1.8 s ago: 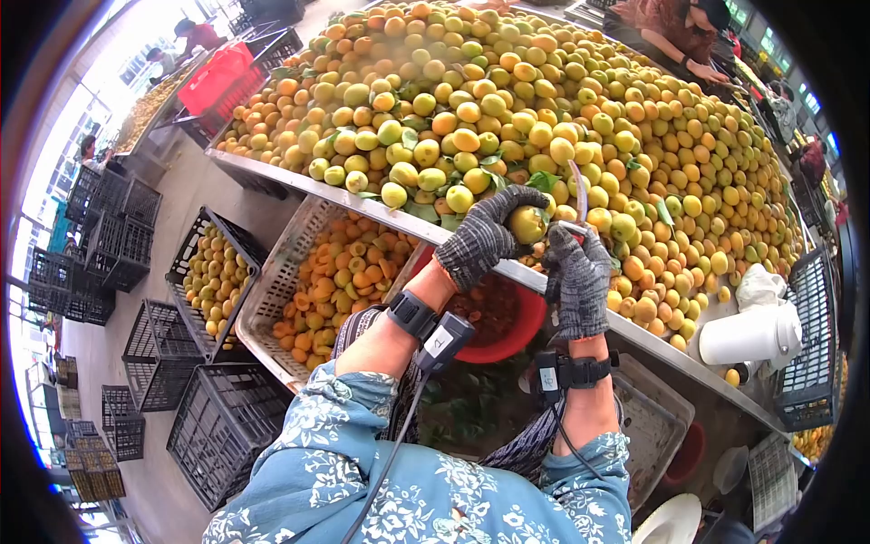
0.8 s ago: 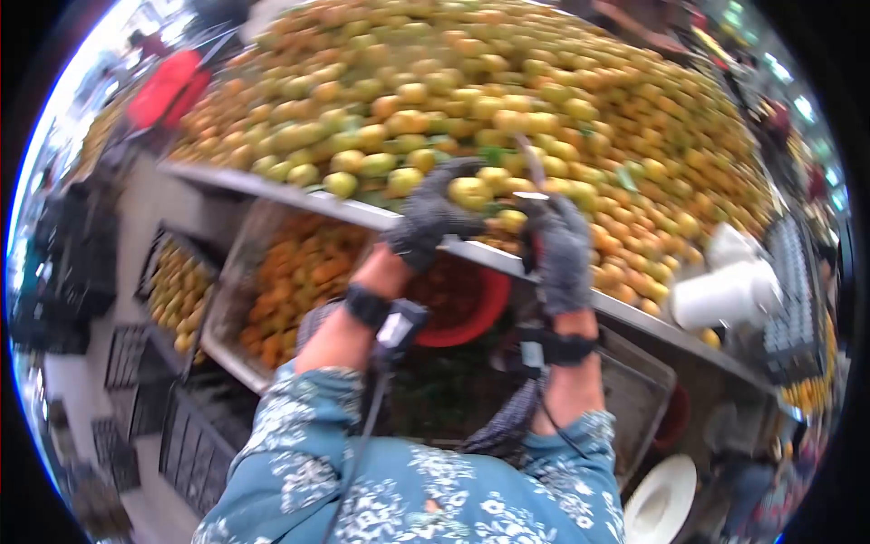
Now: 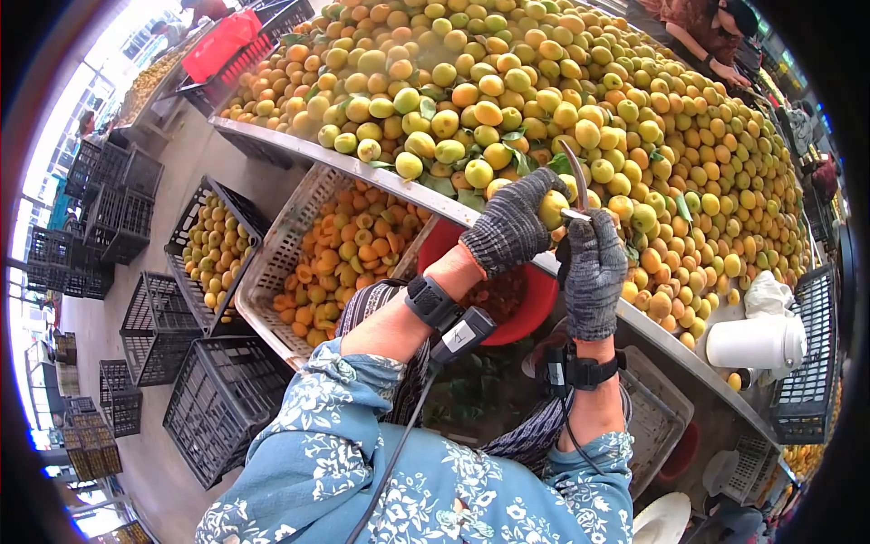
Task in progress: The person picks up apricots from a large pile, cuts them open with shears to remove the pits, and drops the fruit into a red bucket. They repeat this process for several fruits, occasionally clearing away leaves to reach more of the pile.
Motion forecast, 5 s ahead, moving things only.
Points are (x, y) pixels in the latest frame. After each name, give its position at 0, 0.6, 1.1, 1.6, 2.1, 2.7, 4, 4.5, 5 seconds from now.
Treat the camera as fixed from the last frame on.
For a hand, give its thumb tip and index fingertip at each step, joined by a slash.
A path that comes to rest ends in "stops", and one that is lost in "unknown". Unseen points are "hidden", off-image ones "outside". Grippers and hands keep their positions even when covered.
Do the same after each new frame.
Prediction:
red-handled curved pitting knife: (579, 214) (557, 211) (610, 203) (564, 225) (557, 227) (549, 213) (555, 218) (562, 219) (563, 214)
yellow-green apricot: (553, 209) (539, 212) (545, 195) (529, 172) (531, 171) (530, 181) (546, 185) (555, 191) (555, 194)
left hand: (557, 234)/(566, 193) (535, 223)/(532, 195) (559, 224)/(559, 177) (538, 176)/(544, 155) (544, 179)/(550, 162) (537, 173)/(547, 173) (531, 159)/(553, 173) (552, 178)/(561, 179) (548, 168)/(565, 183)
right hand: (579, 219)/(570, 217) (551, 218)/(551, 219) (624, 209)/(593, 220) (561, 229)/(552, 232) (549, 235)/(548, 229) (540, 220)/(546, 205) (543, 225)/(542, 218) (554, 227)/(553, 224) (554, 222)/(553, 214)

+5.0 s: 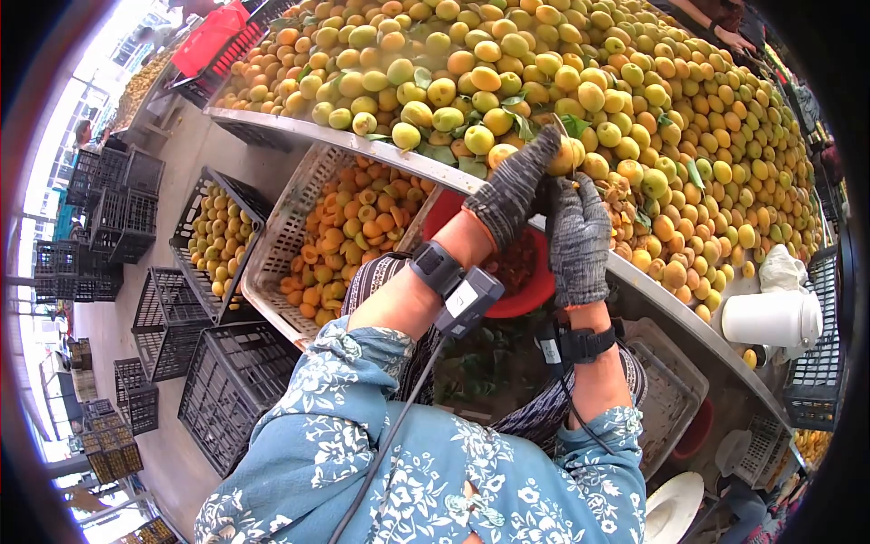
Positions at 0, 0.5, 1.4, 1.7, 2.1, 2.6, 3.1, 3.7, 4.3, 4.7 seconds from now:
red-handled curved pitting knife: (568, 177) (567, 188) (552, 178) (559, 188) (608, 173) (645, 182) (606, 177) (620, 199) (626, 196) (621, 184)
yellow-green apricot: (559, 155) (547, 143) (547, 153) (528, 137) (574, 191) (584, 189) (573, 195) (541, 154) (545, 191) (557, 213)
left hand: (549, 126)/(569, 143) (554, 133)/(559, 125) (543, 135)/(554, 126) (518, 115)/(535, 118) (595, 174)/(597, 184) (566, 154)/(576, 171) (581, 209)/(597, 178) (541, 124)/(548, 154) (537, 138)/(557, 159) (579, 179)/(587, 176)
right hand: (559, 185)/(558, 177) (560, 196)/(556, 190) (542, 185)/(539, 173) (564, 192)/(553, 187) (583, 187)/(582, 167) (618, 191)/(601, 164) (591, 199)/(583, 176) (578, 206)/(586, 183) (571, 199)/(589, 162) (593, 182)/(593, 176)

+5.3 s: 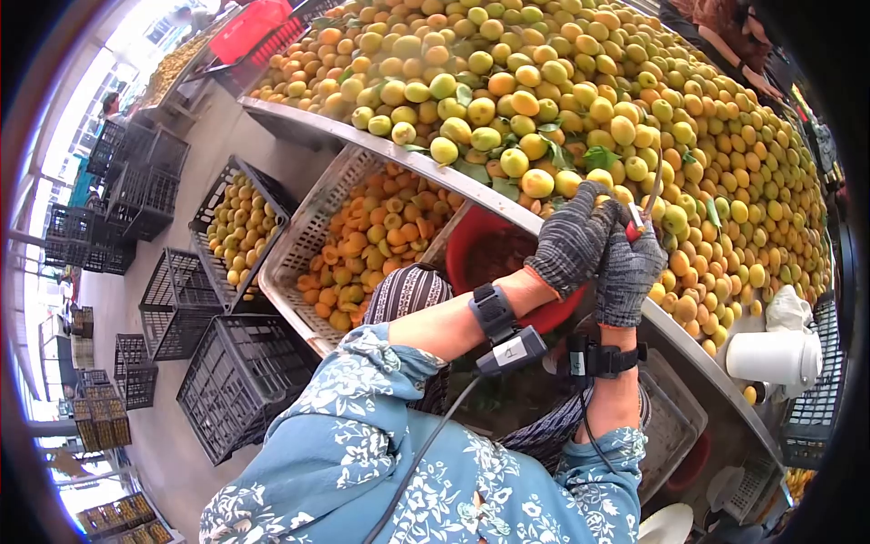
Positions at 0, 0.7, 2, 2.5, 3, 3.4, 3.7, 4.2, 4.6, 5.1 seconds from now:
red-handled curved pitting knife: (638, 218) (731, 251) (719, 246) (602, 218) (573, 243) (728, 238) (681, 207) (618, 170) (651, 169) (585, 130)
yellow-green apricot: (598, 251) (615, 264) (609, 273) (571, 253) (427, 174) hidden hidden hidden hidden hidden
left hand: (609, 212)/(607, 206) (623, 292)/(642, 239) (630, 285)/(635, 245) (595, 228)/(602, 196) (428, 131)/(446, 145) (374, 147)/(383, 143) (472, 120)/(489, 115) (521, 104)/(532, 110) (518, 96)/(527, 102) (594, 147)/(603, 150)
right hand: (616, 217)/(626, 204) (728, 230)/(710, 222) (690, 231)/(679, 227) (597, 225)/(606, 208) (569, 263)/(571, 244) (706, 223)/(709, 224) (664, 205)/(670, 200) (604, 183)/(615, 168) (625, 171)/(632, 162) (596, 162)/(597, 135)

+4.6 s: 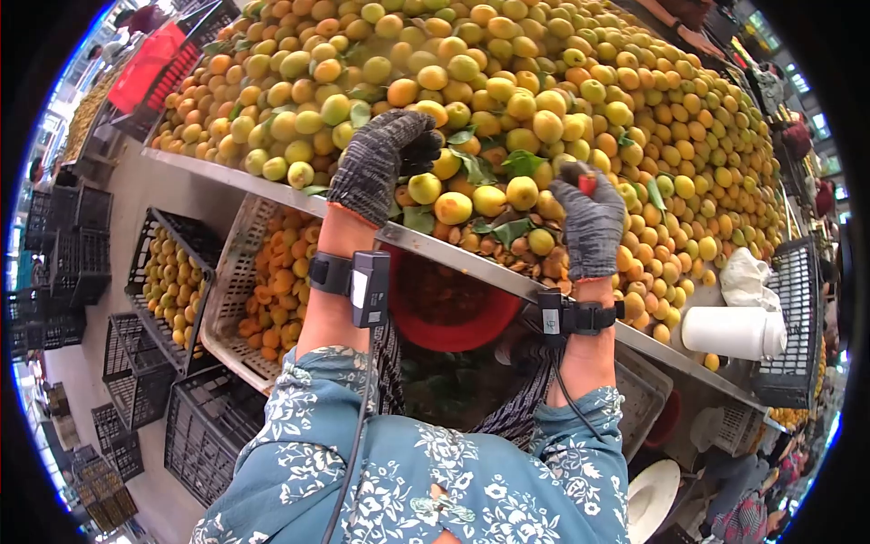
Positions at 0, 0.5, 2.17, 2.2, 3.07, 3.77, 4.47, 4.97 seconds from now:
red-handled curved pitting knife: (585, 177) (502, 151) (448, 148) (445, 144) (446, 129) (429, 119) (398, 122) (486, 136)
left hand: (417, 120)/(431, 123) (515, 173)/(526, 168) (456, 134)/(462, 135) (456, 134)/(460, 136) (461, 137)/(467, 138) (448, 128)/(452, 128) (407, 113)/(427, 115) (487, 142)/(503, 132)
right hand: (553, 184)/(562, 169) (518, 189)/(517, 155) (579, 491)/(581, 479) (583, 489)/(586, 476) (614, 203)/(632, 181) (543, 122)/(555, 107) (560, 145)/(561, 130) (476, 175)/(474, 146)

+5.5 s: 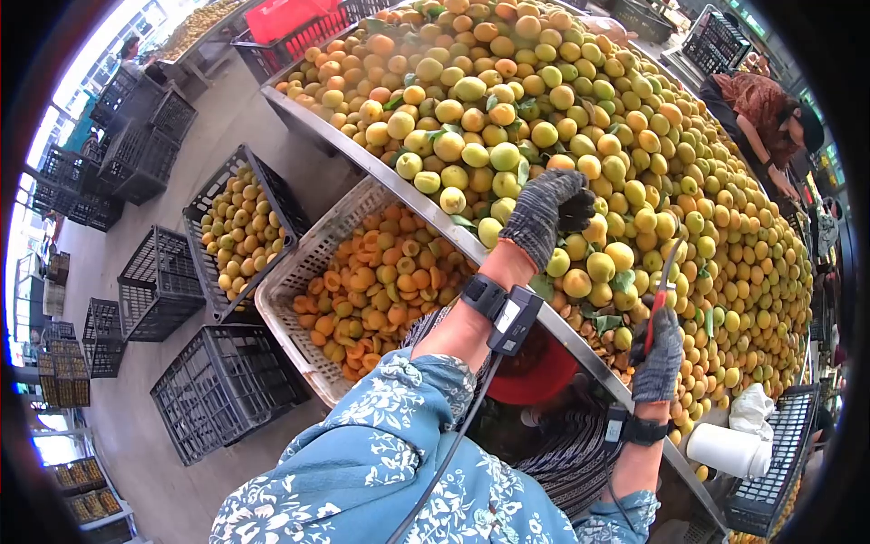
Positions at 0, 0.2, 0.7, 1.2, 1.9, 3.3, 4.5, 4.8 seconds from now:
red-handled curved pitting knife: (663, 287) (689, 257) (702, 296) (719, 342) (715, 340) (719, 342) (712, 316) (687, 318)
large orange apricot: hidden hidden hidden hidden hidden hidden (686, 247) (670, 270)
left hand: (569, 173)/(578, 177) (573, 177)/(581, 184) (610, 125)/(610, 124) (686, 131)/(680, 107) (675, 143)/(673, 125) (717, 217)/(700, 202) (692, 244)/(691, 226) (673, 299)/(676, 237)
right hand: (660, 307)/(650, 301) (664, 277)/(663, 270) (676, 304)/(674, 301) (693, 348)/(695, 338) (693, 346)/(690, 336) (701, 348)/(696, 338) (704, 328)/(698, 323) (683, 330)/(678, 322)

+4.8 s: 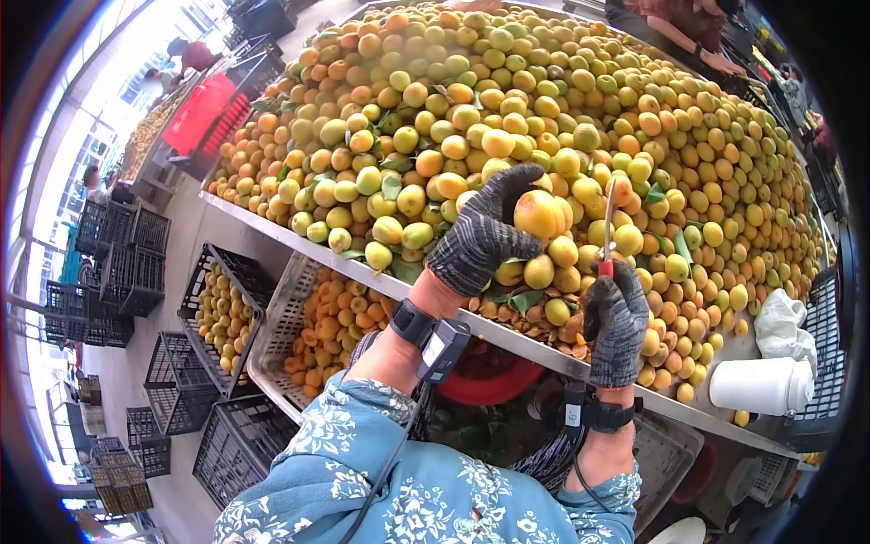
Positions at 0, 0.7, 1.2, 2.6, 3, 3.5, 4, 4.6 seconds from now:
red-handled curved pitting knife: (606, 258) (533, 256) (548, 236) (555, 275) (554, 277) (575, 280) (539, 293) (532, 289)
large orange apricot: (540, 215) (481, 239) (487, 220) (524, 261) (526, 272) (510, 252) (490, 235) (506, 244)
left hand: (549, 247)/(539, 174) (476, 218)/(487, 199) (467, 201)/(497, 188) (535, 297)/(537, 240) (534, 301)/(535, 251) (524, 290)/(527, 242) (479, 242)/(502, 206) (500, 248)/(526, 223)
right hand: (604, 275)/(598, 268) (540, 269)/(524, 272) (560, 249)/(538, 249) (553, 283)/(553, 276) (542, 294)/(541, 272) (594, 285)/(554, 308) (539, 305)/(531, 297) (533, 298)/(528, 297)

